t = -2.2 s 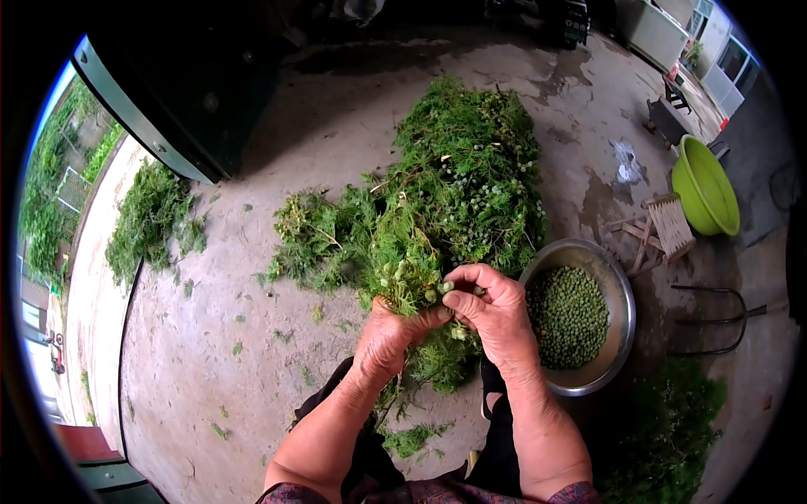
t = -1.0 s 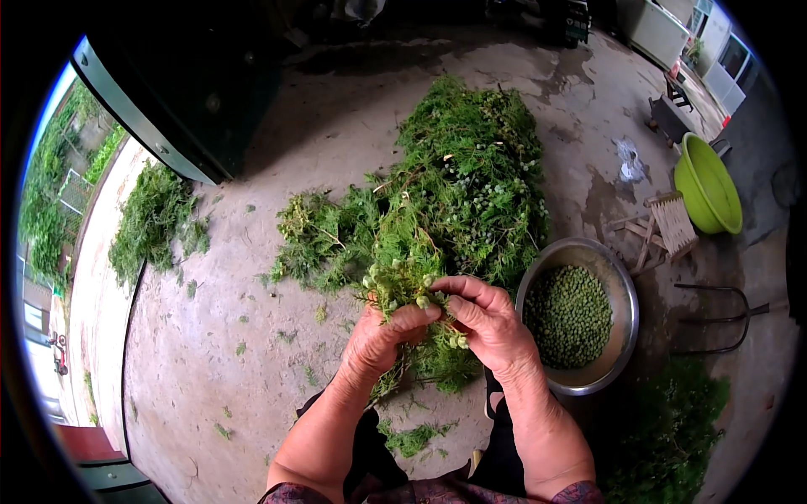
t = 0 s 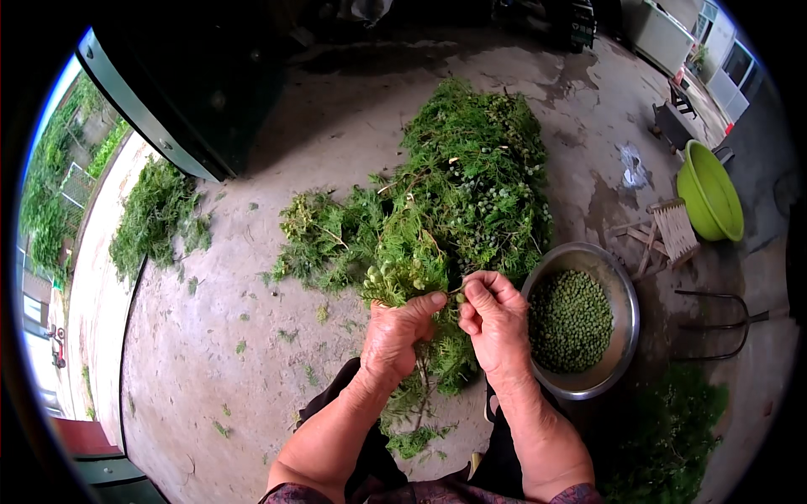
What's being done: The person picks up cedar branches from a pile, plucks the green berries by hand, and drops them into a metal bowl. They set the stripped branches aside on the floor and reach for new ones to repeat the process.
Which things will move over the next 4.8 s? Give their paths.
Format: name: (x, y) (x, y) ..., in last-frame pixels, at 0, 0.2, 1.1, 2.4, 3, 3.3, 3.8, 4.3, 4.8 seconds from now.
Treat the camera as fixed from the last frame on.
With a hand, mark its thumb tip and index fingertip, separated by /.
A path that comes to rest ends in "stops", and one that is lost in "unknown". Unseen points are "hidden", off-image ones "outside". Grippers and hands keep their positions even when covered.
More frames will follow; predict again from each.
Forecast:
leafy cedar branch with green berries: (416, 309) (416, 309) (427, 311) (432, 302) (429, 306) (428, 306) (432, 307) stops
left hand: (440, 295)/(427, 289) (425, 284)/(413, 301) (439, 309)/(452, 310) (452, 304)/(456, 296) (453, 298)/(451, 293) (451, 298)/(447, 290) (442, 301)/(439, 288) (450, 311)/(449, 294) (451, 311)/(448, 287)
right hand: (474, 282)/(471, 282) (492, 271)/(486, 267) (630, 303)/(625, 293) (465, 302)/(466, 292) (482, 288)/(472, 283) (471, 297)/(470, 279) (481, 295)/(463, 284) (471, 301)/(462, 294) (492, 294)/(484, 283)

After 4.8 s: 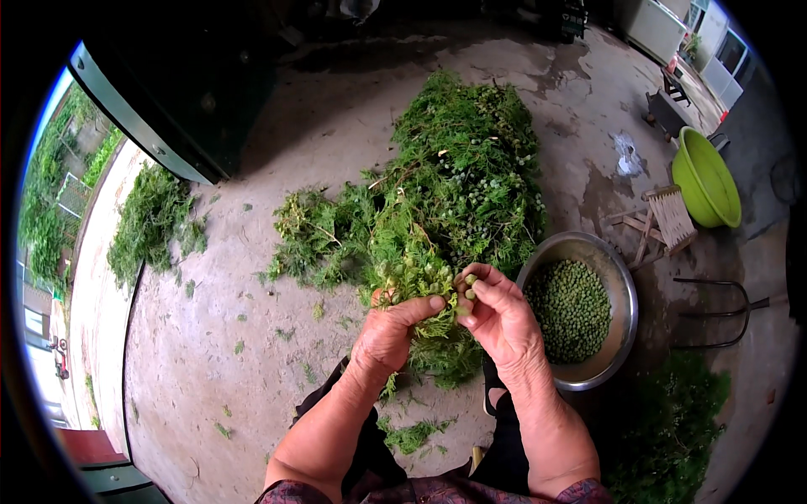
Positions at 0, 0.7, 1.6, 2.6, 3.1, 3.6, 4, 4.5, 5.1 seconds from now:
left hand: (438, 302)/(435, 278) (451, 310)/(448, 305) (439, 314)/(444, 309) (437, 306)/(436, 293) (445, 306)/(443, 299) (448, 313)/(447, 312) (429, 279)/(430, 283) (414, 267)/(417, 276) (433, 279)/(457, 280)
right hand: (480, 284)/(471, 272) (482, 274)/(469, 281) (475, 286)/(453, 283) (449, 303)/(450, 287) (473, 296)/(469, 288) (451, 305)/(452, 288) (592, 274)/(587, 271) (627, 318)/(621, 308) (454, 301)/(453, 291)

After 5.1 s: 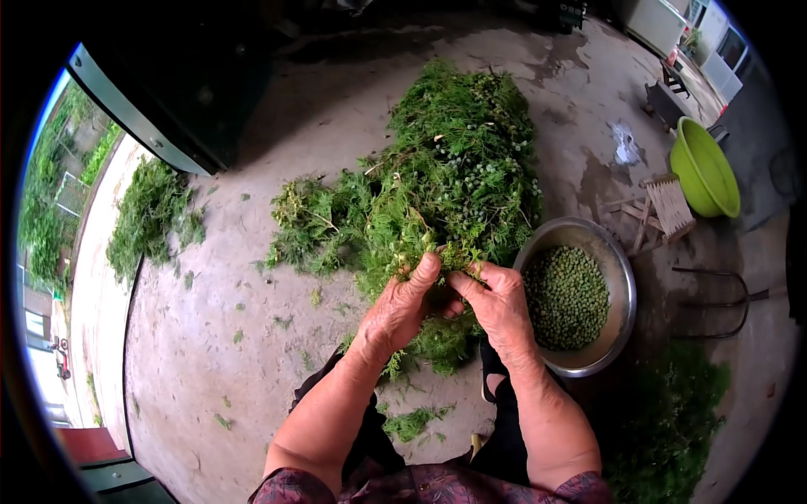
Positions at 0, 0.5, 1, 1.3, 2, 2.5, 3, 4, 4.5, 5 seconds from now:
leafy cedar branch with green berries: (431, 280) (442, 275) (443, 261) (442, 258) (412, 281) (415, 288) (421, 285) (421, 290) stops
left hand: (427, 256)/(452, 260) (441, 294)/(433, 259) (421, 277)/(413, 255) (437, 282)/(433, 244) (416, 260)/(415, 263) (430, 274)/(427, 270) (428, 270)/(416, 273) (428, 278)/(413, 257) (435, 274)/(419, 259) (428, 271)/(414, 262)
right hand: (449, 279)/(448, 271) (472, 261)/(469, 262) (480, 251)/(477, 250) (465, 259)/(466, 276) (462, 254)/(459, 243) (444, 268)/(444, 256) (484, 249)/(479, 235) (458, 271)/(449, 254) (467, 260)/(464, 255) (474, 253)/(460, 252)

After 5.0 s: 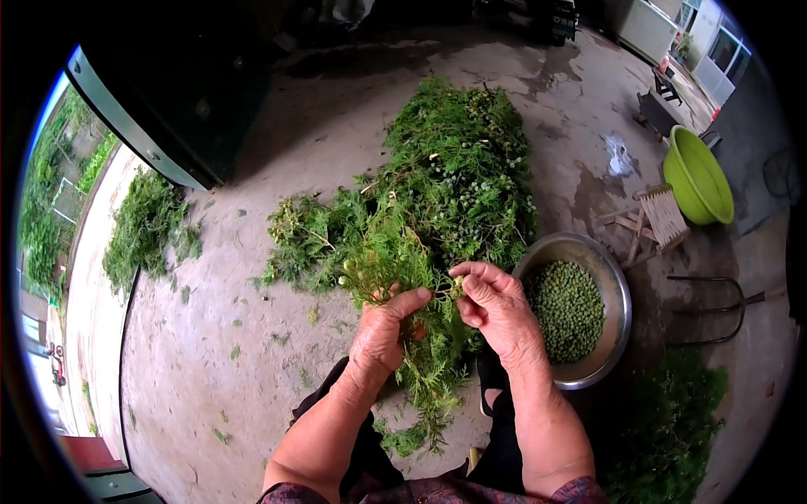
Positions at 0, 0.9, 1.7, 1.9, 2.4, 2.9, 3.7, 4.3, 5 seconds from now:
leafy cedar branch with green berries: (416, 312) (417, 314) (399, 316) (398, 314) (391, 311) (412, 312) (413, 316) (412, 314) (406, 319)
left hand: (425, 293)/(410, 283) (423, 293)/(412, 287) (409, 307)/(407, 291) (402, 306)/(397, 282) (393, 303)/(387, 274) (436, 309)/(426, 299) (431, 304)/(428, 296) (423, 295)/(419, 290) (437, 306)/(433, 300)
right hand: (470, 275)/(456, 274) (462, 282)/(458, 276) (453, 286)/(447, 302) (452, 293)/(440, 300) (448, 299)/(434, 298) (462, 284)/(456, 278) (451, 295)/(444, 291) (446, 299)/(446, 294) (451, 292)/(447, 287)

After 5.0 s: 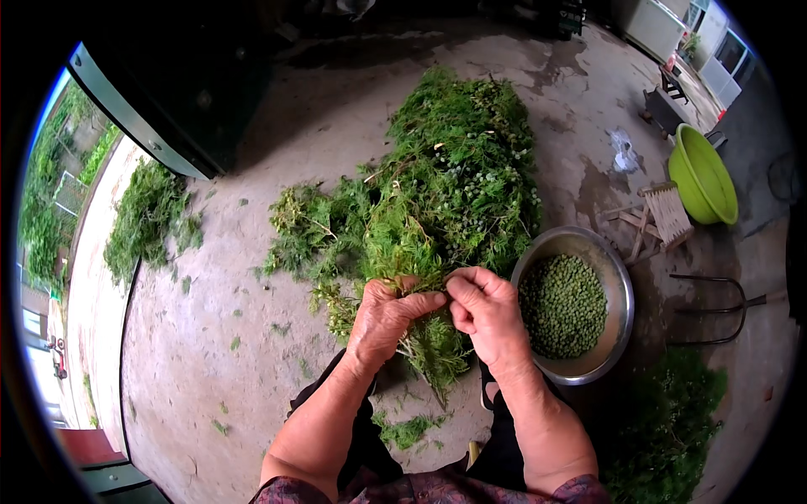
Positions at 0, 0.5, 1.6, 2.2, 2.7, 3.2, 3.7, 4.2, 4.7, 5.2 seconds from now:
leafy cedar branch with green berries: (410, 309) (412, 298) (410, 307) (440, 300) (433, 292) (432, 295) stops
left hand: (441, 296)/(438, 290) (403, 252)/(397, 255) (421, 260)/(418, 274) (425, 283)/(428, 277) (437, 285)/(420, 303) (444, 296)/(441, 301) (434, 280)/(431, 289) (440, 289)/(441, 290) (435, 297)/(440, 292) (440, 299)/(438, 300)
right hand: (457, 282)/(452, 277) (618, 286)/(608, 276) (429, 344)/(402, 338) (442, 299)/(446, 304) (459, 292)/(472, 280) (449, 284)/(455, 279) (502, 264)/(494, 258) (461, 281)/(460, 265) (475, 270)/(459, 284) (468, 276)/(459, 278)

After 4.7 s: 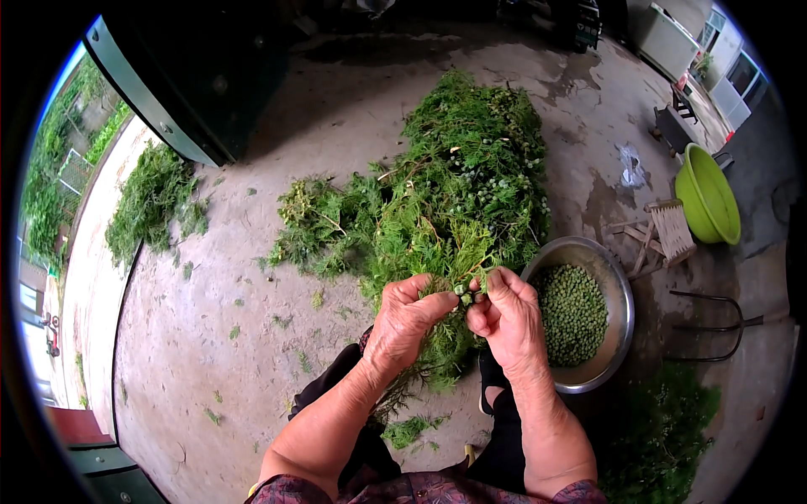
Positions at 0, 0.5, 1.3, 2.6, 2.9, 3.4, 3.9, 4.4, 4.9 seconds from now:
left hand: (452, 296)/(456, 292) (455, 299)/(454, 299) (448, 288)/(444, 294) (395, 260)/(391, 253) (440, 307)/(447, 280) (464, 317)/(466, 311) (461, 308)/(463, 308) (455, 293)/(458, 295) (460, 298)/(457, 306)
right hand: (492, 272)/(474, 285) (484, 277)/(475, 279) (497, 282)/(490, 277) (489, 308)/(482, 296) (493, 304)/(487, 291) (494, 296)/(488, 283) (457, 300)/(467, 287) (511, 269)/(499, 272) (465, 296)/(465, 293)

